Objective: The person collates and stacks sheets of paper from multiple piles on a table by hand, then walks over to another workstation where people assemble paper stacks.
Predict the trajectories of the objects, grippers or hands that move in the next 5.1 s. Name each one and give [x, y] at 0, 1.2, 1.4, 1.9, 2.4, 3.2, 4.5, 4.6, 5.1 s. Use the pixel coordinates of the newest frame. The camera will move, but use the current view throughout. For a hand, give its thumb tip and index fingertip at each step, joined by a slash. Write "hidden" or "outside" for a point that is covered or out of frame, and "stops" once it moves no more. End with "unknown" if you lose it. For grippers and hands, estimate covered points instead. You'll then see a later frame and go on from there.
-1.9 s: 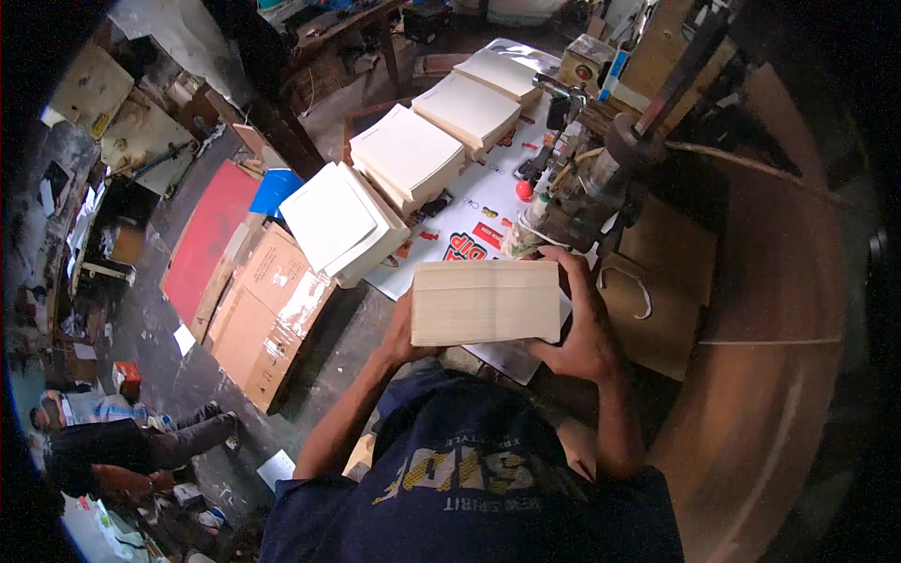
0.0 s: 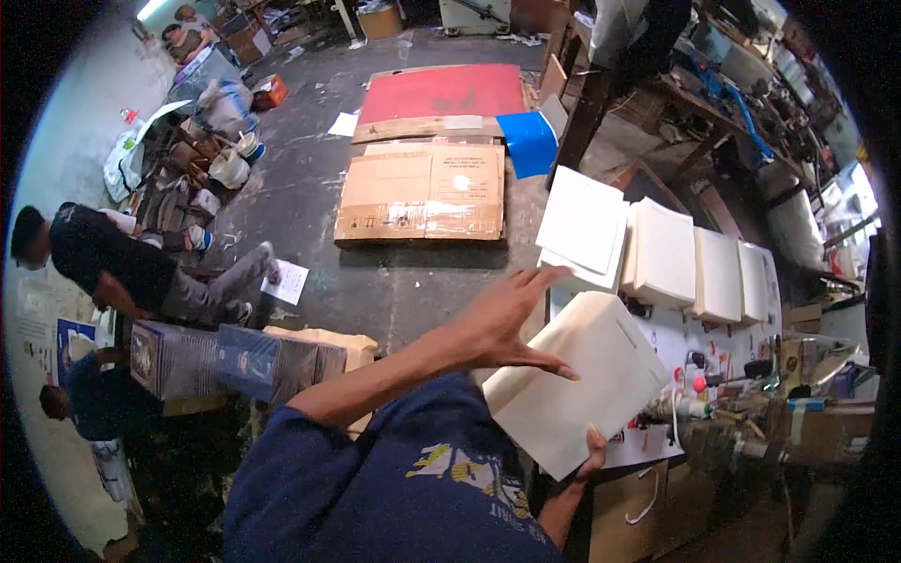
thick block of cream paper: [577, 383] [564, 89] [601, 106] [625, 154] [710, 120] [760, 152] [782, 290] stops
left hand: [560, 371]/[563, 297] [521, 85]/[574, 62] [557, 86]/[603, 97] [610, 125]/[628, 146] [694, 108]/[704, 136] [742, 125]/[748, 143] [776, 269]/[768, 281] [777, 269]/[768, 280] [753, 258]/[746, 266]
right hand: [588, 435]/[572, 412] [557, 119]/[595, 116] [605, 123]/[630, 124] [694, 188]/[703, 202] [694, 15]/[697, 18] [674, 240]/[691, 244] [685, 221]/[683, 228] [664, 217]/[665, 223] [564, 176]/[564, 178]

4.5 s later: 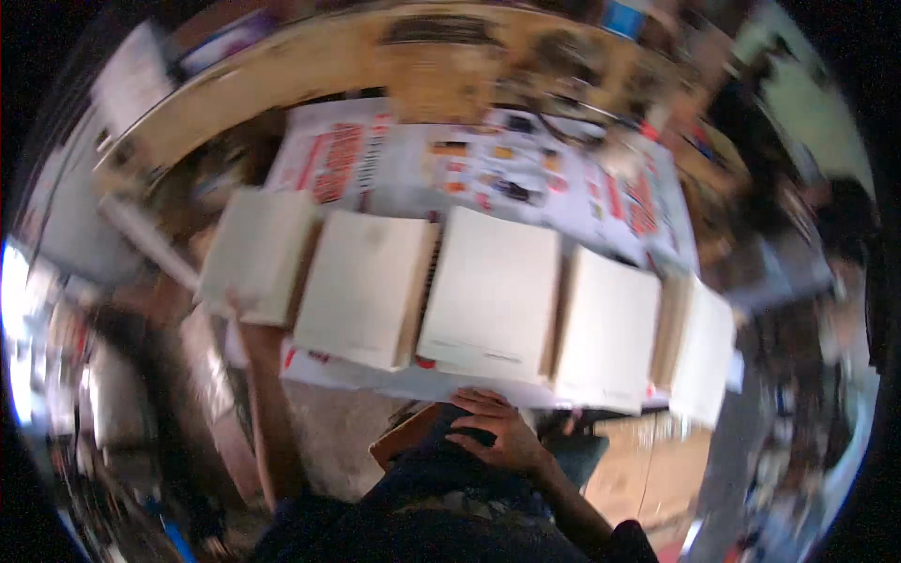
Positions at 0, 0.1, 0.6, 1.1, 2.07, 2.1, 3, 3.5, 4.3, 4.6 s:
bundle of cream paper sheets: hidden hidden hidden [698, 362] [692, 351] [694, 352] [708, 368] [710, 378] [628, 334] [516, 302]
left hand: [255, 298]/[269, 294] [246, 302]/[266, 297] [291, 347]/[299, 342] [346, 368]/[341, 362] [502, 462]/[500, 454] [501, 457]/[500, 452] [629, 411]/[636, 369] [597, 363]/[590, 361] [471, 338]/[467, 324] [388, 375]/[379, 297]
right hand: [471, 428]/[475, 416] [515, 433]/[518, 422] [547, 508]/[544, 505] [518, 522]/[512, 520] [727, 366]/[723, 373] [726, 366]/[725, 372] [733, 380]/[732, 379] [727, 405]/[725, 400] [649, 354]/[659, 337] [577, 325]/[590, 301]

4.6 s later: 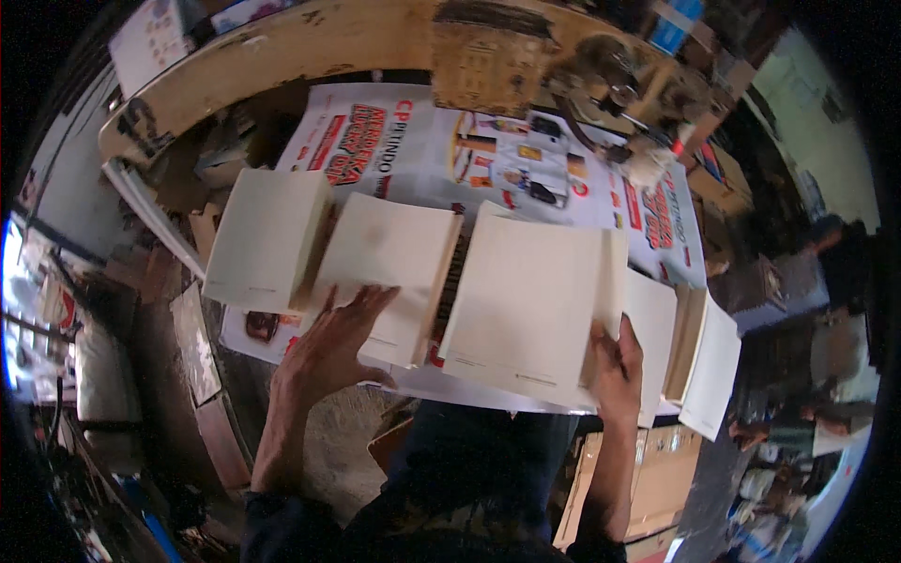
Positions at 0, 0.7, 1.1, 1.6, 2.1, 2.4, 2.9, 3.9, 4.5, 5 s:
thick block of cream paper: [268, 241] [268, 241] [268, 241] [289, 200] [338, 132] stops
bundle of cream paper sheets: [532, 303] [414, 280] [387, 285] [381, 287] [379, 292] [434, 277] [645, 375] [639, 346] [571, 314] [540, 298]
left hand: [399, 370]/[395, 286] [301, 303]/[310, 289] [220, 310]/[209, 306] [257, 225]/[267, 223] [312, 140]/[309, 149] [316, 133]/[320, 127] [586, 366]/[581, 337] [537, 393]/[551, 335] [413, 367]/[412, 289] [350, 317]/[341, 310]
right hand: [595, 330]/[607, 307] [469, 292]/[486, 267] [412, 302]/[432, 271] [404, 308]/[427, 279] [411, 306]/[427, 274] [477, 312]/[488, 266] [637, 413]/[647, 387] [672, 374]/[677, 358] [605, 333]/[615, 307] [583, 321]/[595, 302]

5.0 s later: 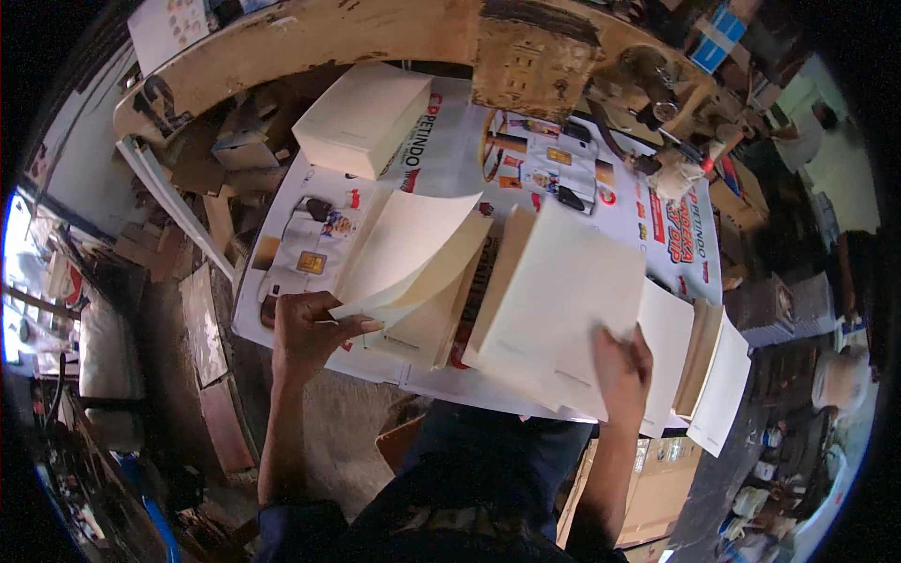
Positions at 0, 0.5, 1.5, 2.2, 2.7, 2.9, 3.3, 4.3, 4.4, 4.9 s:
bundle of cream paper sheets: [563, 307] [419, 281] [280, 251] [302, 241] stops
bundle of cream paper sheets: hidden hidden [727, 390] [704, 391] [711, 390] [723, 382] [675, 363] [544, 313] [543, 317] [525, 284]
left hand: [368, 315]/[359, 307] [310, 276]/[319, 263] [254, 273]/[253, 261] [426, 250]/[426, 224] [643, 424]/[648, 397] [639, 395]/[630, 385] [558, 390]/[579, 335] [384, 331]/[379, 308] [359, 317]/[354, 305] [278, 291]/[290, 275]
right hand: [602, 331]/[614, 312] [458, 294]/[484, 252] [373, 336]/[382, 288] [726, 416]/[722, 422] [726, 412]/[729, 414] [743, 409]/[738, 408] [701, 391]/[703, 382] [628, 327]/[599, 315] [628, 325]/[596, 312] [563, 306]/[589, 276]

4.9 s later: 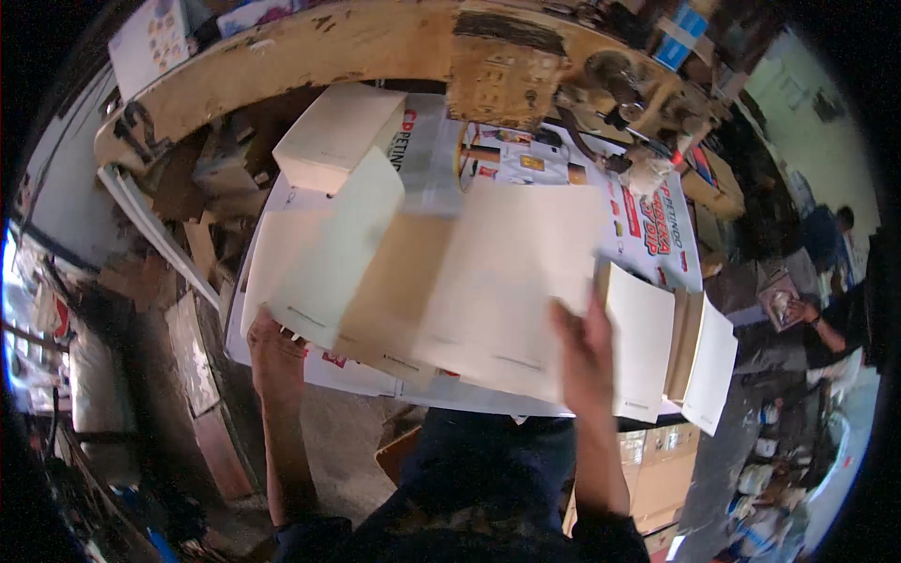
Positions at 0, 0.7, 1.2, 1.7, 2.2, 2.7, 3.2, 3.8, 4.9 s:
bundle of cream paper sheets: [510, 289] [420, 301] [743, 409] [663, 358] [629, 349] [527, 318] [540, 283] [365, 294] hidden
left hand: [270, 316]/[280, 300] [376, 330]/[346, 267] [641, 409]/[646, 381] [592, 405]/[596, 359] [486, 347]/[485, 339] [390, 369]/[388, 331] [326, 332]/[321, 333] [305, 298]/[299, 289] [486, 294]/[476, 249]
right hand: [548, 306]/[570, 276] [516, 332]/[503, 305] [744, 441]/[746, 432] [683, 379]/[683, 362] [664, 365]/[664, 350] [586, 339]/[587, 320] [597, 320]/[612, 294] [398, 322]/[410, 288] [751, 509]/[758, 487]

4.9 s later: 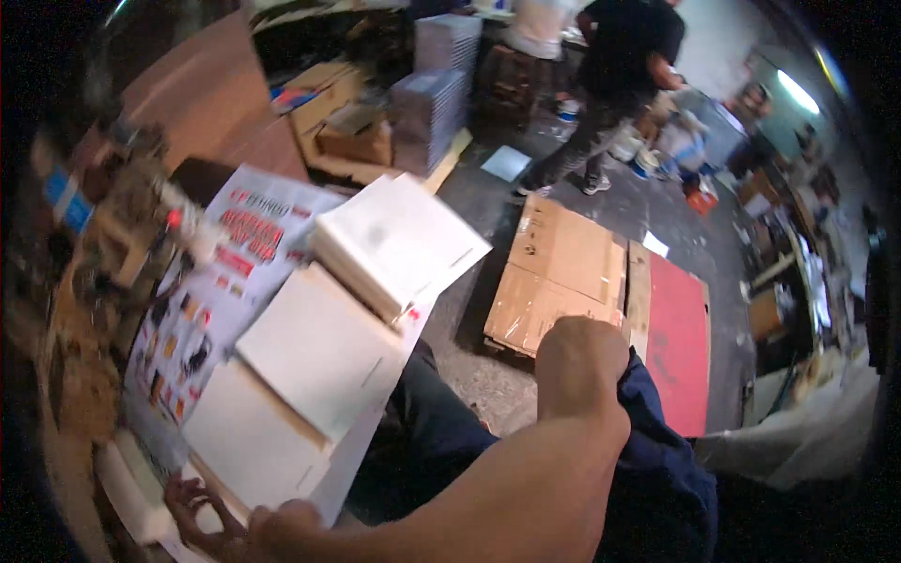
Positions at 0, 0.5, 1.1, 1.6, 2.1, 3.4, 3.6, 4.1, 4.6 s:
bundle of cream paper sheets: [415, 239] [415, 239] [380, 251] [311, 358] [303, 338] [233, 511] [223, 541] [231, 431] [428, 240]
left hand: [223, 485]/[192, 475] [392, 382]/[361, 366] [317, 448]/[286, 427] [340, 490]/[276, 448] [289, 479]/[289, 487] outside outside [238, 493]/[208, 474] [366, 363]/[353, 364]
right hand: outside [439, 204]/[454, 187] [434, 226]/[436, 207] [356, 288]/[361, 294] [362, 295]/[363, 276] [271, 514]/[246, 476] [270, 549]/[232, 522] [297, 421]/[291, 394] [498, 233]/[502, 210]

